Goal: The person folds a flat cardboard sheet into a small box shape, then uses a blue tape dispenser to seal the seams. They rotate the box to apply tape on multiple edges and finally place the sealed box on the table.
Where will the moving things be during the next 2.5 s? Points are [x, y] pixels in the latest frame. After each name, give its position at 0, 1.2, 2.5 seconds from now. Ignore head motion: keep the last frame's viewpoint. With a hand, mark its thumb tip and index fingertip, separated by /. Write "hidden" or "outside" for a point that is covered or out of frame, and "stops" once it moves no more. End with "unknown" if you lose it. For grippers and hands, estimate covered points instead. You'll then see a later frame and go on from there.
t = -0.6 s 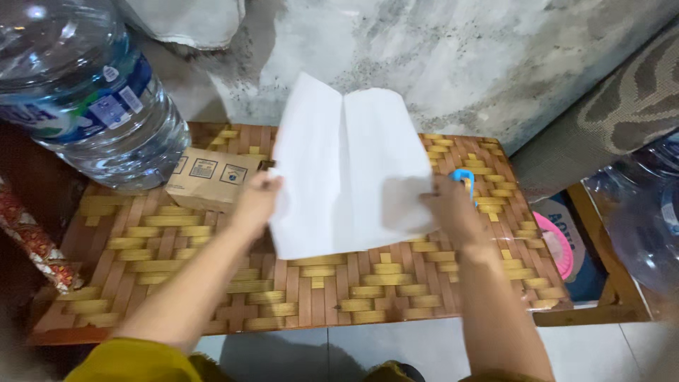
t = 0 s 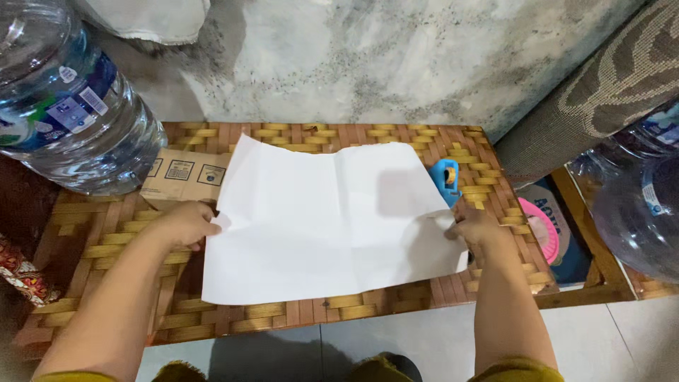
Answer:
large white paper sheet: [337, 223] [308, 218] [337, 228]
left hand: [218, 230]/[213, 229] [320, 263]/[310, 225] [306, 226]/[289, 197]
right hand: [449, 236]/[455, 217] [318, 281]/[325, 263] [332, 227]/[348, 196]

